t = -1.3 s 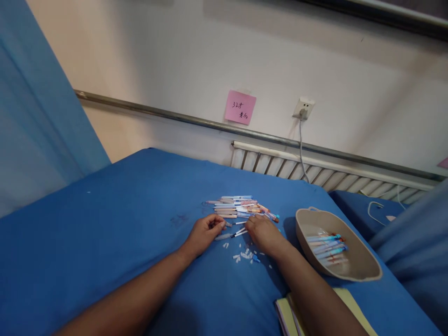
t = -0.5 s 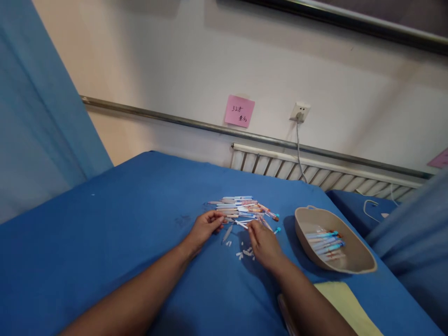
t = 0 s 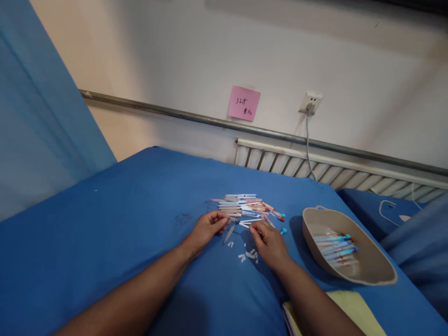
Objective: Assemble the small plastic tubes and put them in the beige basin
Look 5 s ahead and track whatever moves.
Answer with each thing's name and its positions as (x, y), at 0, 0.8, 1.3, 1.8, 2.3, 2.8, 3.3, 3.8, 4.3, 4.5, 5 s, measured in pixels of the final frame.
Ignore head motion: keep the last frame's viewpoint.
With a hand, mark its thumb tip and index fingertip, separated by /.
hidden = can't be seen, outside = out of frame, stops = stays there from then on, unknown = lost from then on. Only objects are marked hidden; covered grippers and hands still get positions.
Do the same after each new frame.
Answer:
white pen refill with dark tip: (244, 225) (243, 227) (241, 230) (241, 233) (247, 223) (247, 224) (248, 231) (248, 237) (252, 247) (252, 249) (257, 251)
translucent pen grip tube: (230, 233) (230, 233) (230, 233) (230, 233) (230, 233) (231, 231) (232, 226) (235, 232) (241, 245) (241, 247) (245, 254)
translucent pen grip tube: (228, 219) (229, 220) (230, 226) (231, 230) (223, 219) hidden hidden hidden (224, 220) stops
left hand: (230, 220)/(229, 220) (231, 221)/(229, 222) (235, 228)/(233, 229) (237, 228)/(235, 233) (231, 224)/(229, 224) (231, 233)/(231, 232) (229, 228)/(232, 226) (234, 234)/(238, 233) (244, 249)/(248, 246) (246, 252)/(251, 249) (251, 259)/(255, 259)
right hand: (253, 229)/(249, 232) (253, 231)/(249, 233) (250, 234)/(246, 236) (247, 242)/(237, 228) (254, 230)/(247, 221) (252, 230)/(245, 223) (250, 234)/(243, 230) (249, 238)/(246, 237) (255, 225)/(247, 232) (258, 224)/(244, 228) (280, 213)/(249, 220)

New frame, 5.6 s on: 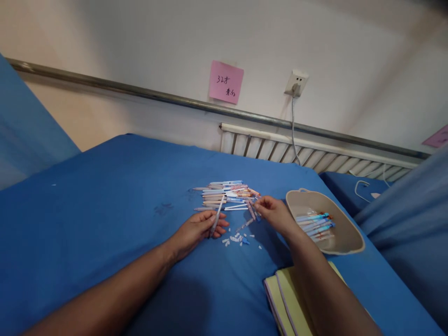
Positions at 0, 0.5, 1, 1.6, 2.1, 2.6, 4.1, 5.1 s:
white pen refill with dark tip: (221, 206) (217, 206) (225, 212) (227, 217) (223, 225) (223, 226) (226, 220) (229, 217)
translucent pen barrel: (247, 224) (241, 227) (246, 206) (243, 213) (237, 223) (236, 225) (237, 221) (241, 217)
left hand: (220, 216)/(225, 218) (217, 216)/(222, 217) (220, 222)/(221, 219) (222, 225)/(224, 223) (221, 230)/(226, 227) (221, 231)/(227, 228) (219, 219)/(219, 217) (219, 219)/(218, 219)
right hand: (254, 206)/(255, 210) (246, 230)/(244, 227) (248, 208)/(246, 209) (247, 211)/(246, 213) (235, 223)/(232, 225) (232, 229)/(231, 230) (234, 223)/(231, 224) (236, 218)/(236, 215)

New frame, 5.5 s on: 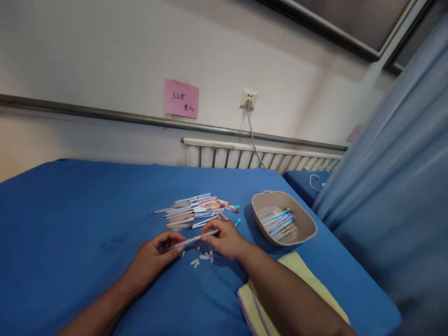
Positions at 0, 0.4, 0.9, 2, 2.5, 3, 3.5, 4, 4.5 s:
translucent pen barrel: (209, 233) (203, 243) hidden hidden hidden hidden hidden hidden hidden
white pen refill with dark tip: hidden hidden (204, 228) (204, 228) (204, 228) (204, 228) (200, 241) (204, 233) (201, 235)
bunch of small white plastic caps: (203, 258) (203, 258) (203, 258) (203, 258) (188, 264) (193, 264) stops
left hand: (187, 247)/(184, 242) (189, 252)/(190, 233) (188, 245)/(189, 236) (186, 274)/(190, 251) (191, 272)/(196, 259) (170, 238)/(173, 232) (173, 244)/(176, 237) (175, 241)/(175, 241) (179, 242)/(180, 238)
right hand: (202, 238)/(201, 236) (203, 249)/(200, 243) (288, 228)/(285, 226) (229, 270)/(229, 251) (197, 270)/(196, 260) (227, 222)/(225, 223) (214, 236)/(210, 235) (214, 237)/(211, 238) (216, 232)/(213, 235)

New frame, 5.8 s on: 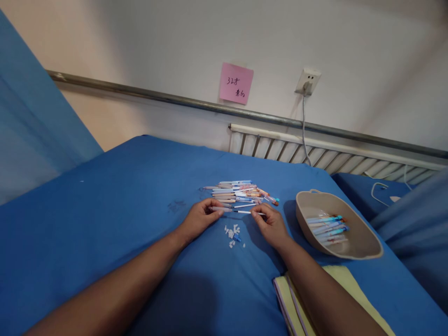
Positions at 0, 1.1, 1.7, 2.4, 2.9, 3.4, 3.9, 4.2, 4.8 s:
translucent pen grip tube: (221, 209) (222, 210) (222, 209) (223, 210) (224, 210) (223, 212) (224, 216) stops
white pen refill with dark tip: (244, 212) (244, 212) (245, 212) (246, 213) (245, 213) (243, 214) (239, 219) stops
left hand: (224, 212)/(222, 209) (224, 213)/(222, 210) (226, 212)/(222, 212) (225, 212)/(222, 211) (226, 212)/(222, 211) (227, 214)/(224, 213) (230, 221)/(228, 219) (233, 223)/(230, 222) (231, 223)/(229, 223)
right hand: (254, 213)/(251, 215) (254, 212)/(252, 215) (254, 213)/(252, 215) (255, 213)/(253, 216) (255, 213)/(253, 216) (252, 215)/(250, 217) (245, 221)/(241, 217) (243, 224)/(240, 219) (248, 222)/(248, 225)

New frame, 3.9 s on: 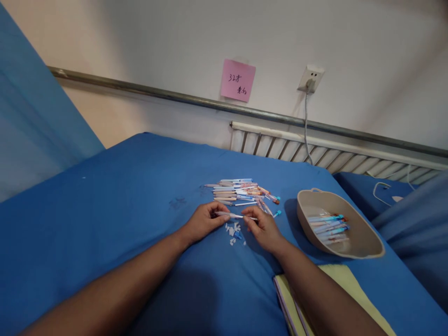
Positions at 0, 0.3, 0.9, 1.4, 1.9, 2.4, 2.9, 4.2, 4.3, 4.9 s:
white pen refill with dark tip: (239, 217) (239, 219) (240, 218) (245, 215) (247, 214) (237, 222) (237, 223) (236, 200) (237, 202) (237, 204)
left hand: (231, 218)/(228, 216) (233, 221)/(231, 220) (231, 221)/(230, 220) (227, 213)/(224, 211) (226, 212)/(223, 210) (234, 223)/(233, 223) (235, 225)/(234, 224) (231, 212)/(229, 211) (231, 212)/(229, 211) (228, 210)/(228, 209)
right hand: (245, 218)/(242, 215) (243, 221)/(240, 217) (248, 219)/(248, 223) (254, 217)/(255, 220) (254, 216)/(256, 219) (243, 220)/(240, 218) (248, 219)/(238, 215) (261, 211)/(258, 206) (261, 210)/(259, 206) (265, 202)/(261, 202)

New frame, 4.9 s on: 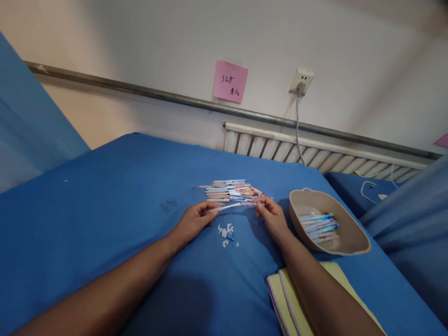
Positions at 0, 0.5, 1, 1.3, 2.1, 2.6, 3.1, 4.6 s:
translucent pen grip tube: (216, 210) (216, 215) (215, 213) (215, 214) (219, 215) (220, 217) (223, 218) hidden
white pen refill with dark tip: (230, 206) (229, 215) (227, 213) (227, 214) (230, 215) (230, 215) (233, 217) hidden
translucent pink pen barrel: (249, 203) (243, 213) (242, 213) (242, 214) (244, 214) (244, 215) (246, 216) hidden
right hand: (258, 203)/(255, 204) (247, 213)/(244, 212) (245, 214)/(242, 213) (245, 214)/(242, 213) (244, 216)/(242, 214) (244, 216)/(243, 215) (241, 218)/(239, 217) (267, 219)/(264, 217)

